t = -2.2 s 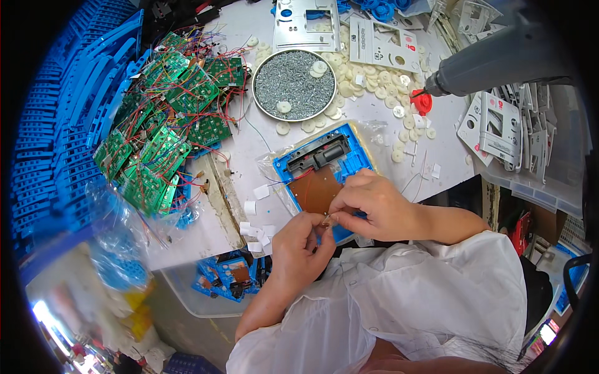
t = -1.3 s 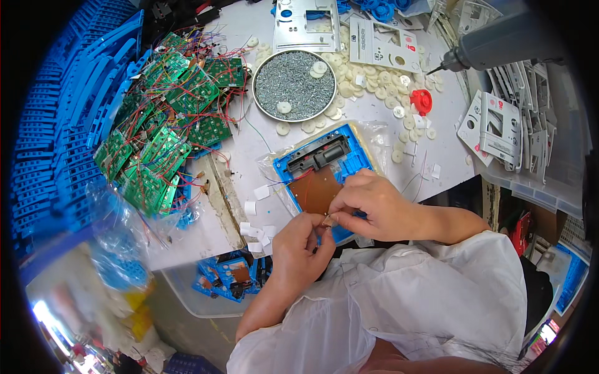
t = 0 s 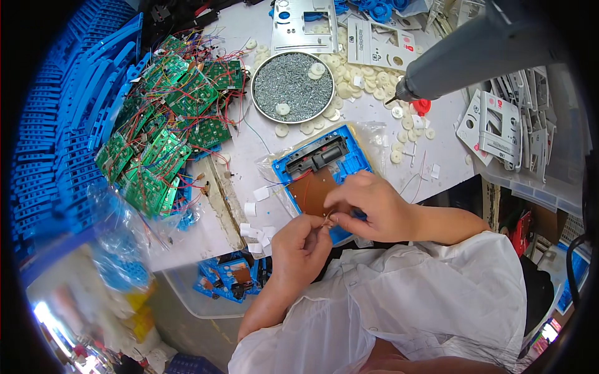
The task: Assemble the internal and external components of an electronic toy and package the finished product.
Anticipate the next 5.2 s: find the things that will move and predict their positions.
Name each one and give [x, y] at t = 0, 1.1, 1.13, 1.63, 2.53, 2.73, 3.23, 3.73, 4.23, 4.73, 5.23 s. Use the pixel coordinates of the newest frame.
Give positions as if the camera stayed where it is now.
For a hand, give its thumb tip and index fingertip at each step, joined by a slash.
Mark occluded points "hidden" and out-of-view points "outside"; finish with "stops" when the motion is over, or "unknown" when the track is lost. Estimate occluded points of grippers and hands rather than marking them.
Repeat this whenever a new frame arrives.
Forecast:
left hand: [325, 229]/[325, 226] [339, 231]/[335, 209] [338, 230]/[333, 209] [321, 237]/[329, 228] [321, 243]/[322, 240] [320, 245]/[321, 239] [315, 240]/[319, 236] [314, 240]/[321, 228] [271, 243]/[276, 242] [306, 250]/[297, 238] [298, 239]/[297, 232]
right hand: [338, 222]/[336, 216] [349, 226]/[350, 222] [349, 226]/[350, 222] [354, 226]/[353, 219] [350, 240]/[342, 228] [348, 239]/[341, 226] [343, 237]/[340, 225] [340, 251]/[342, 235] [344, 248]/[339, 228] [345, 246]/[326, 223] [346, 250]/[321, 224]

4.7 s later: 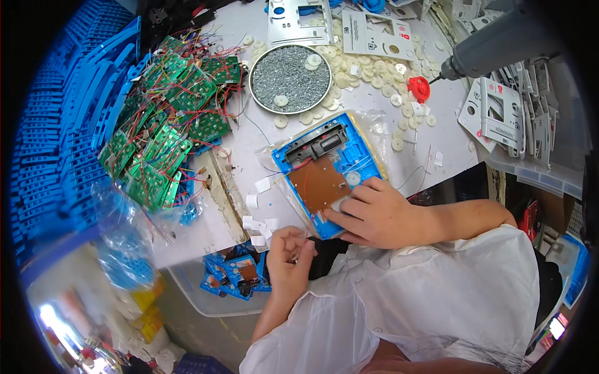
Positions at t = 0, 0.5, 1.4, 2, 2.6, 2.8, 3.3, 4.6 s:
left hand: [309, 242]/[299, 231] [299, 230]/[299, 223] [308, 257]/[309, 225] [311, 267]/[305, 240] [326, 242]/[316, 218] [324, 240]/[316, 217] [319, 244]/[317, 220] [366, 235]/[375, 213]
right hand: [348, 237]/[328, 213] [350, 242]/[323, 215] [363, 239]/[346, 216] [362, 205]/[362, 195] [381, 217]/[383, 208] [380, 213]/[389, 206] [384, 215]/[389, 205] [386, 207]/[384, 194]

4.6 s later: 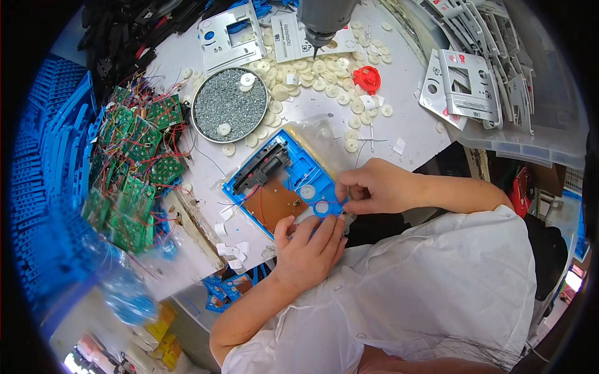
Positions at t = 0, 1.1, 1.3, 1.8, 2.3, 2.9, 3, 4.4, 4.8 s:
blue toy housing with brown circuit board: [284, 188] [289, 197] [288, 194] [289, 191] [211, 320] [231, 323] stops
small blue plastic ring piece: hidden hidden hidden hidden hidden hidden hidden [324, 237] [310, 187]
left hand: [338, 242]/[340, 220] [259, 212]/[237, 198] [268, 215]/[259, 208] [284, 232]/[258, 221] [204, 339]/[195, 326] [246, 284]/[240, 282] [245, 286]/[237, 282] [309, 226]/[311, 211] [289, 215]/[280, 201]
right hand: [350, 212]/[347, 199] [290, 170]/[270, 160] [297, 162]/[284, 151] [310, 160]/[280, 137] [281, 107]/[260, 92] [189, 69]/[185, 57] [190, 47]/[185, 34] [341, 238]/[325, 229] [329, 207]/[326, 200]

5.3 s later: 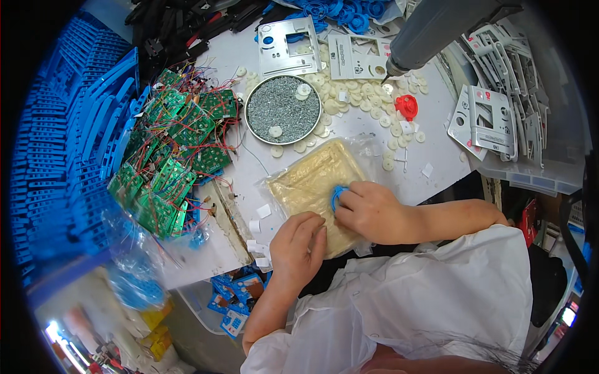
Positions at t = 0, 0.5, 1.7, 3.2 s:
white printed faceplate: [491, 120] [497, 116] [318, 213] [326, 155]
left hand: [321, 228]/[320, 220] [342, 240]/[343, 214] [346, 259]/[326, 197] [104, 162]/[106, 154]
right hand: [347, 222]/[345, 215] [458, 147]/[459, 122] [359, 257]/[337, 249] [374, 132]/[349, 118]

